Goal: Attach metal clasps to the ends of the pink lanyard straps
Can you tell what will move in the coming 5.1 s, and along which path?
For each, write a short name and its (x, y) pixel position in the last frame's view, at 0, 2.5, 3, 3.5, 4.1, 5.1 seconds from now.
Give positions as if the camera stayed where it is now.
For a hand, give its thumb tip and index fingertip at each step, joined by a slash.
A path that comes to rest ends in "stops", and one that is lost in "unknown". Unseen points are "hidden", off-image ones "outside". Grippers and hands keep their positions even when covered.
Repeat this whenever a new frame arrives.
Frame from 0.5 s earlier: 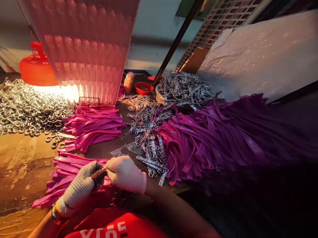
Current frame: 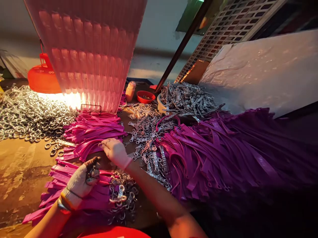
handful of metal clasps: (92, 175) hidden hidden (89, 175) (93, 187) (93, 216)
silver metal clasp: hidden hidden hidden hidden (137, 140) (105, 197)

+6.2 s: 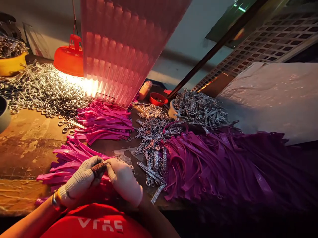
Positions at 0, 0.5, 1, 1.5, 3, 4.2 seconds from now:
pink lanyard strap: hidden hidden hidden (130, 130) (88, 149) (94, 152)
silver metal clasp: (107, 164) (118, 142) (119, 151) hidden (104, 160) (118, 160)
left hand: (106, 166)/(102, 171) (116, 138)/(114, 144) (141, 119)/(138, 117) (121, 162)/(124, 162) (106, 168)/(104, 172) (87, 153)/(90, 154)
right hand: (108, 165)/(103, 169) (120, 142)/(117, 144) (120, 149)/(116, 151) unknown

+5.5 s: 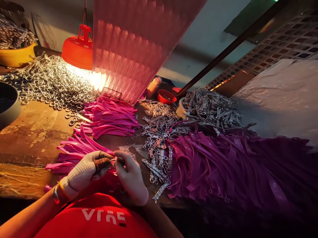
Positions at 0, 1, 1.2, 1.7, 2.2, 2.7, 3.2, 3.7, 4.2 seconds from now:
handful of metal clasps: (101, 169) (106, 157) (107, 155) hidden hidden hidden hidden hidden (103, 156)
pink lanyard strap: hidden hidden hidden hidden (117, 130) (113, 137) (113, 138) (104, 144) hidden
silver metal clasp: (114, 159) (109, 155) (117, 147) (137, 122) (122, 147) (115, 155) (112, 162) (126, 154) hidden
left hand: (110, 159)/(113, 160) (108, 155)/(105, 158) (117, 141)/(112, 147) (118, 135)/(125, 131) (118, 144)/(115, 150) (113, 161)/(114, 163) (112, 162)/(112, 166) (94, 145)/(99, 140) (115, 149)/(117, 150)
right hand: (117, 162)/(113, 154) (110, 159)/(109, 162) (121, 144)/(119, 150) (135, 123)/(132, 126) (125, 151)/(120, 144) (118, 156)/(115, 153) (112, 165)/(114, 163) (129, 154)/(129, 151) (144, 132)/(143, 132)

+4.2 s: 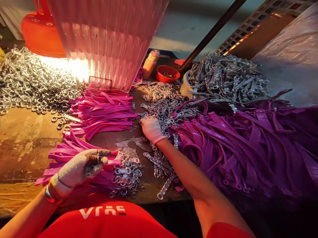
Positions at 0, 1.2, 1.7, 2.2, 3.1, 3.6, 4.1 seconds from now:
handful of metal clasps: (92, 167) hidden (112, 151) hidden hidden hidden hidden
pink lanyard strap: hidden hidden hidden (106, 113) (100, 138) (100, 138) (95, 150)
silver metal clasp: (142, 120) (116, 170) (122, 145) (126, 142) (115, 156) (113, 162) (121, 155)
left hand: (104, 157)/(110, 153) (109, 176)/(109, 172) (120, 138)/(115, 146) (131, 111)/(131, 112) (109, 162)/(111, 166) (108, 165)/(108, 171) (84, 156)/(85, 153)
right hand: (142, 123)/(141, 124) (116, 176)/(122, 178) (120, 145)/(123, 154) (129, 144)/(125, 137) (118, 156)/(115, 149) (112, 167)/(117, 162) (121, 164)/(128, 157)

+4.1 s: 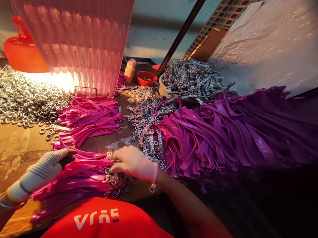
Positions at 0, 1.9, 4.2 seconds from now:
pink lanyard strap: hidden (90, 129) (91, 157)
silver metal clasp: hidden (127, 146) (118, 155)
left hand: (74, 162)/(76, 159) (123, 129)/(121, 129) unknown
right hand: (111, 165)/(118, 158) (129, 150)/(125, 146) (132, 135)/(133, 134)

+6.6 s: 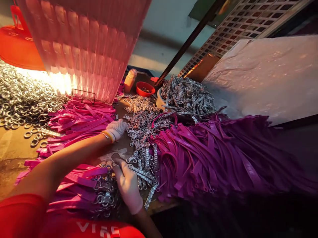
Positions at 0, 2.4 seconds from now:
pink lanyard strap: (92, 130) (75, 179)
silver metal clasp: (115, 161) (105, 186)
left hand: (130, 127)/(127, 126) (45, 179)/(55, 172)
right hand: (116, 164)/(111, 162) (101, 189)/(111, 185)

